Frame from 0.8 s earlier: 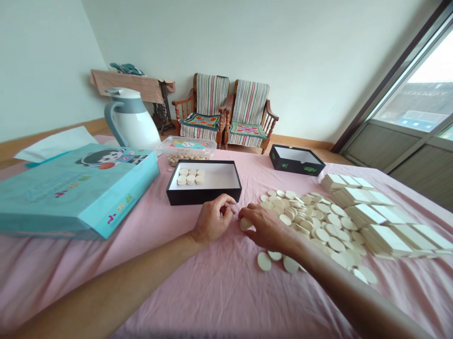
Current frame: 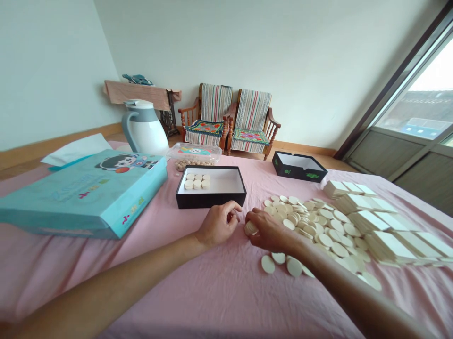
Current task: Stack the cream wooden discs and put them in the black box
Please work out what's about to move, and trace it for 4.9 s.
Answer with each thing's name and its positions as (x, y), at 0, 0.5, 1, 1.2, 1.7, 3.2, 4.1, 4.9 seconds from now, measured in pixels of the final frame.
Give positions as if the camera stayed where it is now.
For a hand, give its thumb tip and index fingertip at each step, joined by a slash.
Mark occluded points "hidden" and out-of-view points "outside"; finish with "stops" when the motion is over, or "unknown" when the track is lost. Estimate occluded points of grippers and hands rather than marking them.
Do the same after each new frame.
stack of cream wooden discs: (251, 228) (236, 190) (187, 188) (186, 190) (186, 192) (188, 190) hidden (188, 187)
left hand: (234, 217)/(242, 214) (181, 200)/(186, 188) (183, 204)/(182, 186) (183, 205)/(182, 187) (183, 205)/(182, 188) (186, 203)/(182, 183) stops
right hand: (255, 236)/(248, 229) (240, 197)/(234, 194) (192, 195)/(191, 192) (189, 199)/(189, 195) (192, 199)/(188, 194) (191, 197)/(198, 196) unknown

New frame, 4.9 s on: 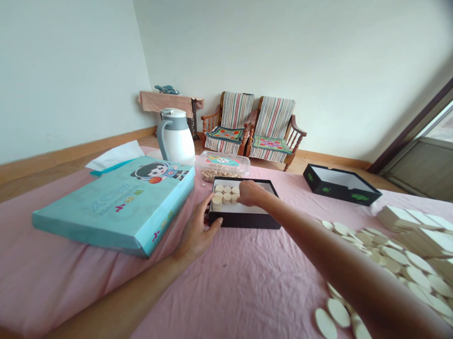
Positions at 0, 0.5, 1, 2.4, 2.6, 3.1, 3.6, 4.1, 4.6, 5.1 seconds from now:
stack of cream wooden discs: hidden hidden hidden (339, 301) (354, 313) (332, 287) (283, 258) stops
left hand: (220, 218)/(215, 196) (221, 218)/(216, 195) (218, 219)/(211, 194) (340, 316)/(349, 303) (354, 324)/(372, 318) (328, 294)/(336, 288) (285, 269)/(283, 256) (284, 268)/(282, 257) (278, 267)/(277, 256) (285, 266)/(280, 253)
right hand: (240, 203)/(241, 200) (237, 204)/(238, 195) (259, 196)/(261, 201) (365, 240)/(358, 242) (364, 241)/(356, 243) (377, 238)/(367, 240) (358, 270)/(346, 260) (340, 259)/(333, 248) (287, 262)/(281, 255) (329, 249)/(322, 240)

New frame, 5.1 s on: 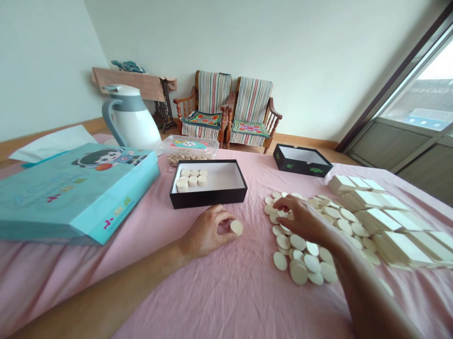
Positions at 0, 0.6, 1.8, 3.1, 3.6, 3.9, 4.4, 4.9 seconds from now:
cream wooden disc: hidden hidden hidden hidden hidden (268, 223) (268, 223) (243, 220)
right hand: (279, 216)/(274, 210) (284, 219)/(274, 217) (271, 213)/(260, 205) (273, 209)/(271, 206) (273, 210)/(271, 209) (273, 214)/(268, 211) (274, 226)/(264, 222) (244, 223)/(245, 223)

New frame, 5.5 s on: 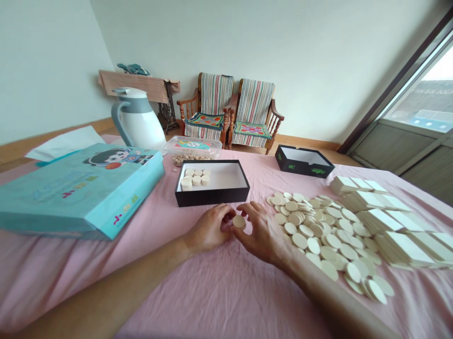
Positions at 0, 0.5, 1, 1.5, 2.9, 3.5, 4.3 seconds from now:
left hand: (231, 229)/(237, 221) (242, 233)/(240, 221) (236, 231)/(239, 220) (238, 233)/(234, 224) (239, 233)/(237, 225) (243, 234)/(239, 220) (244, 232)/(244, 219)
right hand: (235, 226)/(237, 216) (251, 219)/(245, 204) (243, 228)/(237, 210) (244, 230)/(237, 210) (251, 226)/(244, 208) (259, 228)/(247, 217) (257, 229)/(246, 230)

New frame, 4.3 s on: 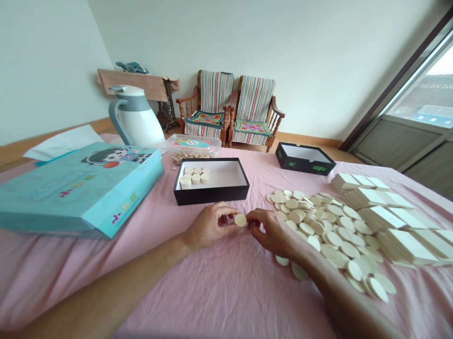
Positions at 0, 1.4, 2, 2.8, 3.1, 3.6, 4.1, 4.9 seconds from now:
stack of cream wooden discs: (240, 221) (240, 224) (240, 225) (217, 173) (216, 174) (216, 176) (213, 173) (212, 170)
left hand: (243, 230)/(244, 217) (226, 200)/(223, 212) (231, 211)/(224, 226) (195, 221)/(187, 235) stops
right hand: (256, 227)/(245, 229) (245, 236)/(231, 217) (242, 232)/(233, 222) (216, 177)/(215, 171) (216, 179)/(215, 173) (219, 184)/(223, 184) (218, 179)/(219, 182) (217, 172)/(221, 177)

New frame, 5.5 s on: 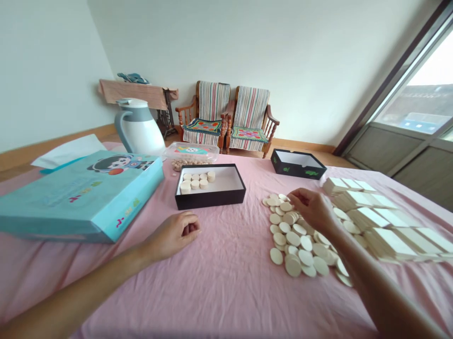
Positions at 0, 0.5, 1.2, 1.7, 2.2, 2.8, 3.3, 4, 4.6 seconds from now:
pile of loose cream wooden discs: (313, 234) (313, 234) (307, 222) (301, 217) (299, 216) (290, 209) (295, 209) stops
cream wooden disc: hidden hidden hidden hidden hidden hidden (243, 220) (243, 220) (235, 236)
left hand: (201, 230)/(199, 235) (322, 312)/(330, 278) (309, 244)/(311, 233) (291, 223)/(290, 206) (278, 269)/(282, 256) (291, 246)/(289, 230) (262, 267)/(265, 251) (228, 229)/(230, 230) (233, 238)/(235, 229)
right hand: (289, 197)/(289, 201) (348, 190)/(337, 194) (331, 196)/(328, 198) (320, 190)/(308, 185) (353, 274)/(347, 250) (302, 201)/(297, 192) (290, 225)/(286, 216) (270, 227)/(264, 218) (252, 221)/(236, 215)

